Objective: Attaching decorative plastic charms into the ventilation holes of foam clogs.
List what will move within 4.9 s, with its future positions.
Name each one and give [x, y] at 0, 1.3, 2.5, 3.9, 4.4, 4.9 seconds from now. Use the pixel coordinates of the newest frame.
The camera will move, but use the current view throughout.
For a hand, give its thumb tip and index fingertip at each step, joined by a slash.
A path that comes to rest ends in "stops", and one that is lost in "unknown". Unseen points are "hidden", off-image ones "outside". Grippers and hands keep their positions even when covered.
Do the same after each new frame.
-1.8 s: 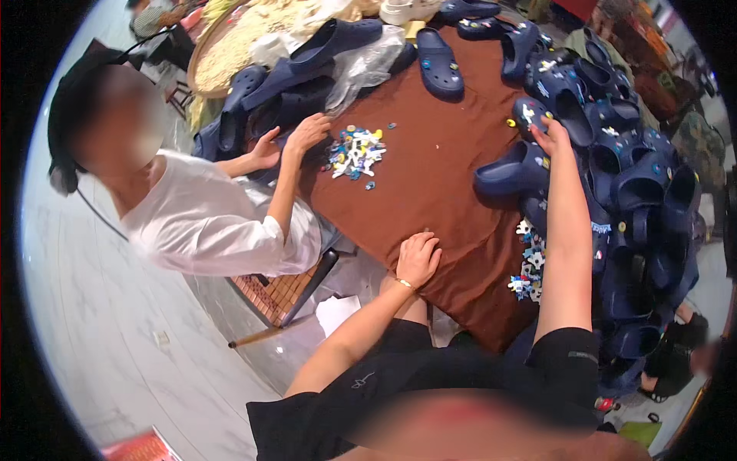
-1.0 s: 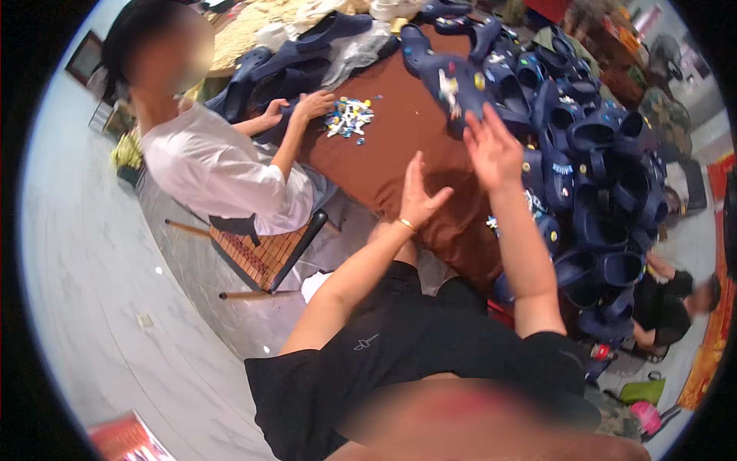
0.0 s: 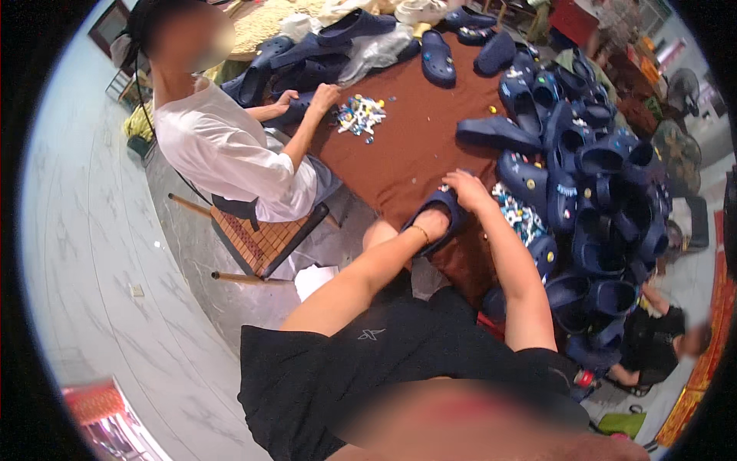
navy foam clog: [441, 214] [442, 207] [444, 210] [445, 197] [429, 177] [425, 163]
left hand: [448, 224]/[445, 223] [445, 227]/[440, 230] [444, 225]/[439, 227] [441, 214]/[444, 209] [436, 197]/[431, 186] [433, 187]/[426, 182]
right hand: [459, 190]/[447, 180] [466, 193]/[470, 187] [473, 184]/[475, 183] [440, 250]/[460, 231] [428, 234]/[441, 219] [521, 157]/[532, 143]

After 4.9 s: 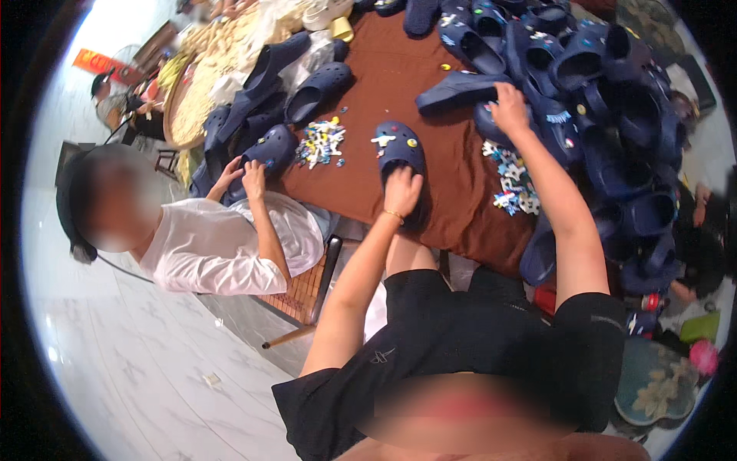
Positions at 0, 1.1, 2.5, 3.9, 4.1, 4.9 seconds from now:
navy foam clog: [401, 159] [403, 107] [406, 166] stops
navy foam clog: [463, 92] [478, 147] [445, 201] [443, 200] stops
left hand: [420, 180]/[411, 178] [417, 136]/[415, 127] [444, 223]/[440, 224] stops
right hand: [495, 104]/[498, 85] [519, 157]/[514, 133] [467, 220]/[472, 217] [475, 171]/[472, 158] [460, 180]/[460, 172] [445, 188]/[439, 181]

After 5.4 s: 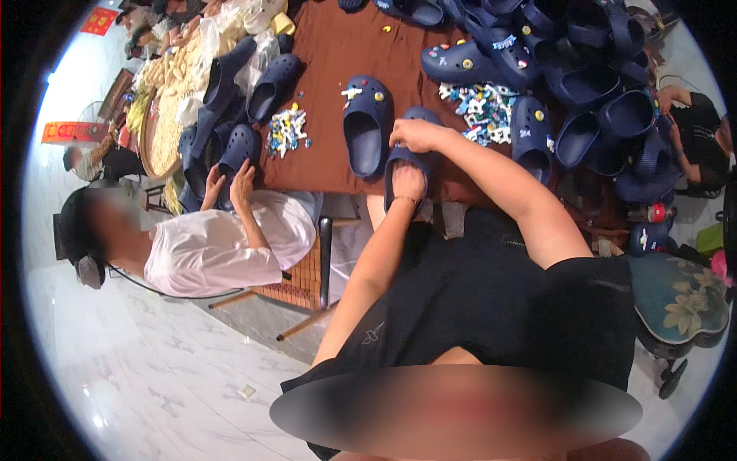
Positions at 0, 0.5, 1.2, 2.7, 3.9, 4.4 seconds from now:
navy foam clog: [411, 153] [411, 151] [391, 128] [389, 137] stops
navy foam clog: [461, 63] [461, 63] [459, 65] [436, 141] [436, 145] [439, 136]
round yellow charm: [468, 63] [468, 63] [468, 64] [423, 137] stops
left hand: [419, 173]/[415, 176] [419, 174]/[415, 177] [389, 147]/[385, 146] [443, 169]/[448, 157] [450, 164]/[451, 156] [445, 162]/[446, 159]
right hand: [402, 147]/[393, 145] [436, 132]/[434, 130] [478, 64]/[483, 56] [457, 111]/[459, 102] [449, 105]/[452, 98] [468, 92]/[470, 85]

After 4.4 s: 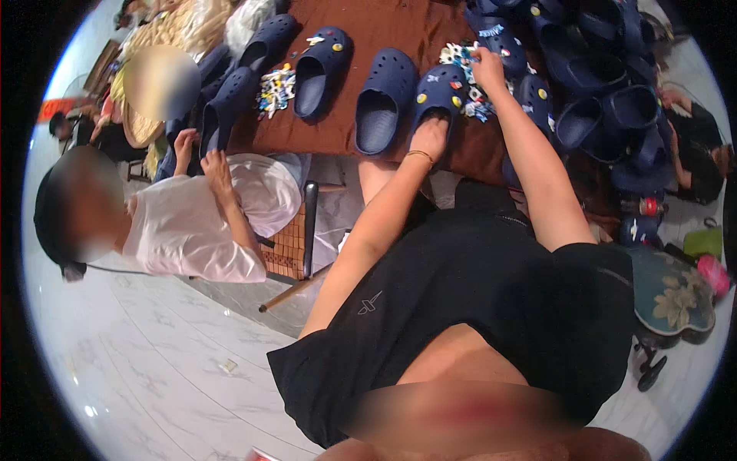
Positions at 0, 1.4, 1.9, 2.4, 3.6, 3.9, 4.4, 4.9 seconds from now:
right hand: [471, 63]/[474, 57] [438, 82]/[434, 80] [439, 78]/[437, 75] [434, 78]/[436, 75] [447, 84]/[448, 85] [417, 104]/[424, 96] [417, 112]/[423, 94] [419, 94]/[424, 89]

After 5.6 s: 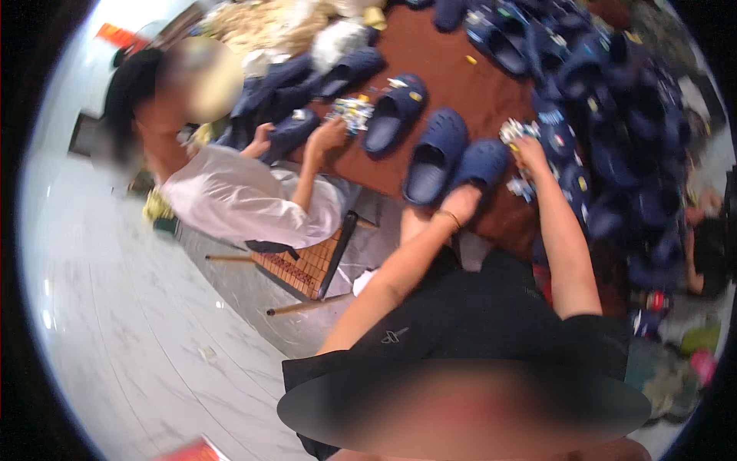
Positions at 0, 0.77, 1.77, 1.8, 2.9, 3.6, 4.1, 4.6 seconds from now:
right hand: [514, 139]/[514, 148] [516, 142]/[513, 137] [504, 152]/[504, 153] [503, 152]/[503, 152] [497, 155]/[504, 159] [513, 131]/[511, 129] [474, 154]/[470, 149] [472, 163]/[473, 158]

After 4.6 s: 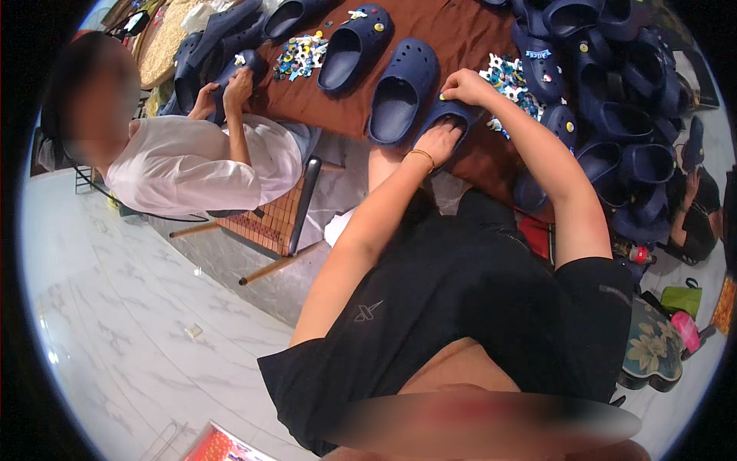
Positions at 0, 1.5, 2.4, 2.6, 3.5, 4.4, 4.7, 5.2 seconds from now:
navy foam clog: [449, 122] [448, 117] [456, 109] stops
right hand: [446, 97]/[447, 91] [450, 104]/[453, 101] [519, 111]/[518, 106] [524, 113]/[524, 111] [485, 111]/[486, 110] [486, 111]/[483, 112] [478, 112]/[482, 120] [476, 112]/[480, 110]

